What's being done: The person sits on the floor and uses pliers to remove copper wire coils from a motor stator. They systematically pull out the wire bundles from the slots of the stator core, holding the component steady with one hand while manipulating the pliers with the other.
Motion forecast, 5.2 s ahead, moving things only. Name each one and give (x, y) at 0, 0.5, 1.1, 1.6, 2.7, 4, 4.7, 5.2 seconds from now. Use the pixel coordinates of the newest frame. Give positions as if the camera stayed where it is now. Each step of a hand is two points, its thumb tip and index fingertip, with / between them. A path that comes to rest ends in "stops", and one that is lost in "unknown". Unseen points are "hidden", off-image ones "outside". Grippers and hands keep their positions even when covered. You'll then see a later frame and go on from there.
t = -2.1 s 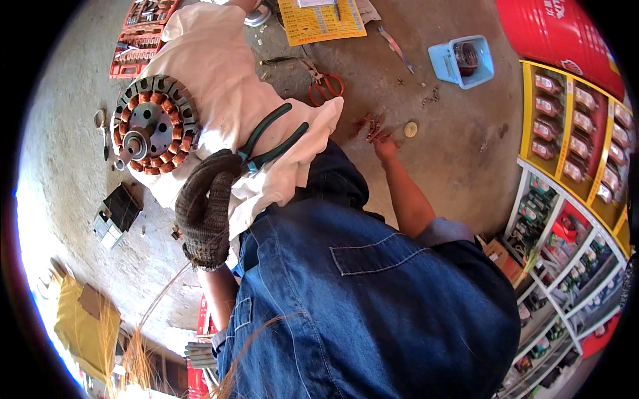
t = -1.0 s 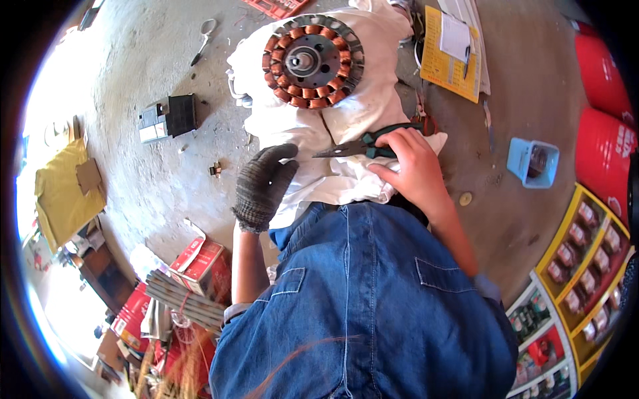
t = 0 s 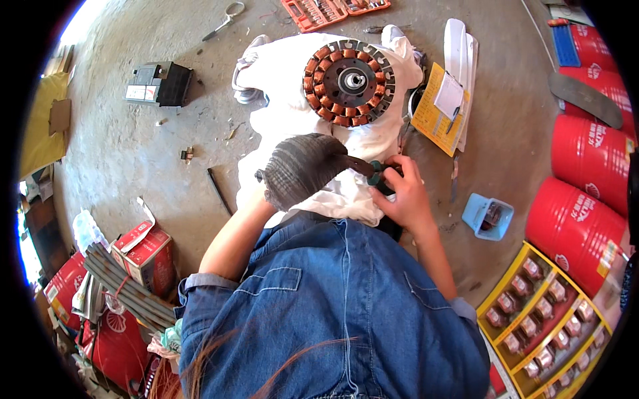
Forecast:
motor stator with copper coils: (349, 83) (354, 83) (359, 80) (359, 81) (359, 83) (358, 78) (359, 74) (360, 73)
green-handled needle-nose pliers: (377, 174) (443, 173) (379, 178) (379, 179) (381, 179) (386, 170) (387, 154) (392, 158)
left hand: (343, 165)/(336, 156) (363, 84)/(366, 40) (370, 78)/(371, 45) (369, 80)/(371, 46) (369, 82)/(369, 49) (371, 75)/(362, 41) (371, 69)/(358, 40) (373, 68)/(352, 32)
right hand: (374, 190)/(384, 180) (436, 199)/(418, 204) (391, 192)/(381, 211) (391, 192)/(381, 213) (398, 185)/(397, 214) (388, 183)/(376, 189) (381, 166)/(382, 162) (406, 161)/(395, 182)

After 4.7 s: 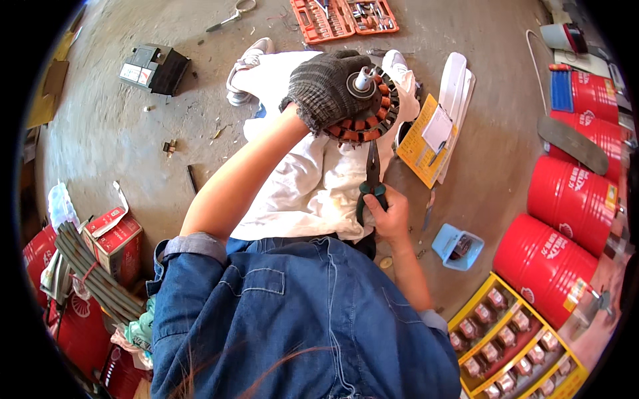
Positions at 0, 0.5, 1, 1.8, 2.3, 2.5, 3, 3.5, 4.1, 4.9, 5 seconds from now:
motor stator with copper coils: (359, 102) (361, 100) (360, 107) (356, 101) (360, 112) (362, 113) (370, 117) (374, 120) (363, 111) (357, 103) (357, 100)
green-handled needle-nose pliers: (372, 185) (377, 191) (379, 187) (374, 176) (377, 185) (381, 189) (396, 201) (396, 205) (380, 183) (384, 165) (384, 163)
left hand: (372, 100)/(365, 67) (375, 99)/(361, 58) (365, 107)/(367, 66) (370, 100)/(364, 62) (368, 107)/(373, 70) (369, 110)/(375, 74) (373, 118)/(379, 77) (380, 122)/(384, 76) (369, 111)/(372, 68) (369, 102)/(366, 67) (368, 101)/(365, 66)
right hand: (364, 195)/(366, 190) (390, 195)/(375, 212) (389, 190)/(376, 208) (376, 184)/(369, 190) (385, 189)/(369, 196) (390, 191)/(376, 204) (409, 193)/(394, 221) (407, 200)/(396, 225) (366, 192)/(370, 194) (371, 164)/(385, 156) (372, 161)/(386, 153)

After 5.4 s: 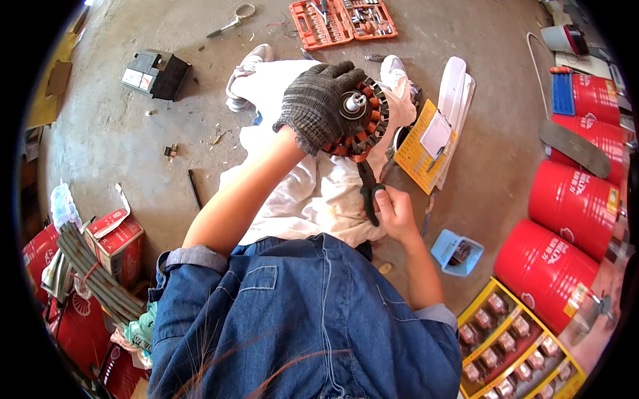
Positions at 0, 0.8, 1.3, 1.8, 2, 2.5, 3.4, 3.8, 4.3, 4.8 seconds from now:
motor stator with copper coils: (351, 115) (369, 129) (368, 126) (358, 121) (357, 120) (353, 119) (353, 120) (353, 126) (356, 121) (360, 131)
green-handled needle-nose pliers: (369, 190) (392, 201) (383, 230) (382, 201) (386, 196) (382, 196) (366, 210) (360, 217) (371, 216) (365, 222)
left hand: (362, 111)/(359, 74) (365, 122)/(374, 84) (366, 128)/(375, 82) (358, 120)/(369, 79) (358, 117)/(367, 81) (353, 120)/(364, 78) (360, 119)/(366, 80) (359, 125)/(368, 84) (361, 123)/(367, 79) (360, 136)/(375, 87)
right hand: (373, 189)/(370, 196) (405, 180)/(406, 220) (376, 242)/(365, 236) (391, 210)/(389, 226) (402, 200)/(407, 215) (390, 213)/(376, 216) (369, 228)/(355, 231) (349, 234)/(345, 225) (368, 229)/(356, 234) (370, 238)/(355, 246)

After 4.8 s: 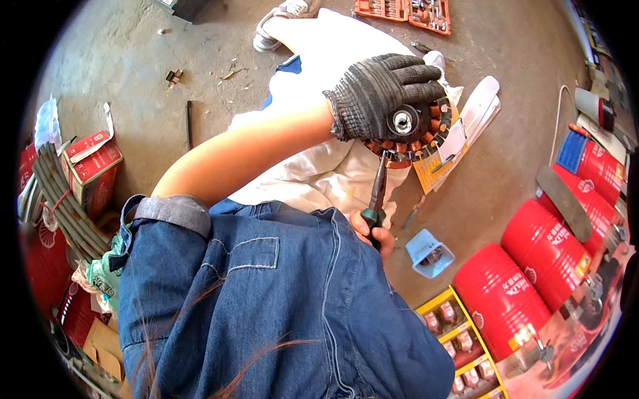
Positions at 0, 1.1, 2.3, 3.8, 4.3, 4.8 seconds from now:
motor stator with copper coils: (406, 121) (406, 122) (408, 117) (402, 138) (394, 128) (396, 138)
green-handled needle-nose pliers: (374, 209) (374, 211) (366, 209) (399, 209) stops
left hand: (404, 125)/(441, 87) (405, 121)/(439, 88) (359, 162)/(370, 111) (392, 102)/(394, 107) (367, 72)/(381, 84) (370, 112)/(389, 78)
right hand: (380, 229)/(360, 232) (378, 245)/(353, 227) (354, 203)/(374, 187) (339, 189)/(422, 137) (351, 158)/(419, 133) (361, 172)/(416, 143)

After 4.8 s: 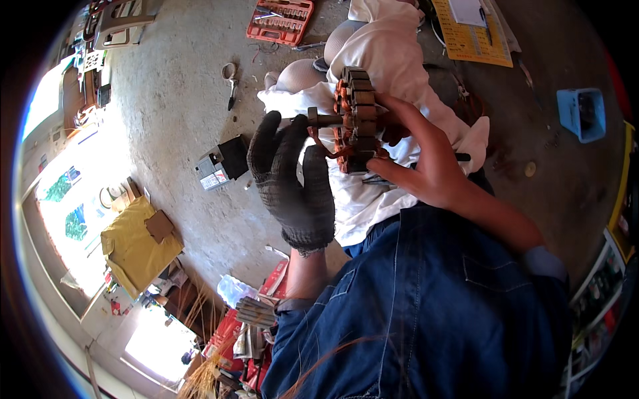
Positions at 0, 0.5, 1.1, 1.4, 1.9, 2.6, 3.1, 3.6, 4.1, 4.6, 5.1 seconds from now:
motor stator with copper coils: (356, 120) (369, 111) (369, 105) (369, 104) (351, 123) (362, 111) (369, 113) (373, 107) (369, 107) (386, 105) (388, 108)
green-handled needle-nose pliers: (391, 177) (391, 177) (391, 177) (391, 177) (391, 177) (416, 178) (412, 178) (403, 159) (435, 178) (491, 137) (477, 145)
left hand: (312, 144)/(287, 120) (375, 163)/(382, 139) (378, 147)/(398, 139) (386, 144)/(403, 137) (356, 153)/(372, 140) (353, 146)/(352, 123) (369, 143)/(379, 129) (371, 136)/(391, 124) (380, 140)/(391, 119) (398, 133)/(404, 111) (398, 131)/(405, 118)
right hand: (373, 166)/(378, 95) (386, 170)/(396, 95) (373, 164)/(388, 91) (379, 173)/(383, 99) (386, 185)/(378, 114) (441, 191)/(445, 180) (448, 187)/(451, 175) (412, 150)/(416, 124) (477, 170)/(449, 149) (599, 176)/(537, 93) (588, 183)/(528, 100)

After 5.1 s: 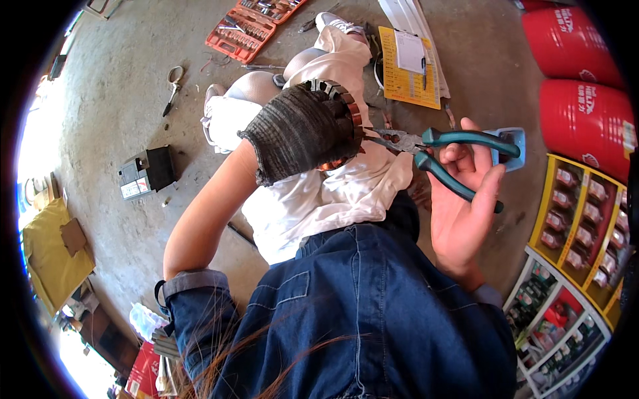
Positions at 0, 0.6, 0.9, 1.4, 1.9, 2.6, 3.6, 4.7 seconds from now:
motor stator with copper coils: (337, 124) (328, 127) (329, 125) (324, 126) (321, 126) (323, 128) (321, 128) (327, 122)
green-handled needle-nose pliers: (423, 148) (418, 156) (410, 176) (417, 162) (429, 134) (423, 158) (426, 153) (429, 155)
left hand: (342, 145)/(351, 134) (344, 165)/(344, 153) (347, 157)/(349, 148) (344, 165)/(347, 149) (342, 168)/(343, 149) (335, 166)/(345, 154) (328, 161)/(342, 155) (331, 157)/(348, 151)
right hand: (513, 169)/(462, 120) (474, 163)/(456, 129) (445, 200)/(444, 161) (467, 165)/(453, 142) (482, 140)/(421, 108) (467, 175)/(448, 127) (458, 179)/(434, 122) (491, 184)/(464, 125)

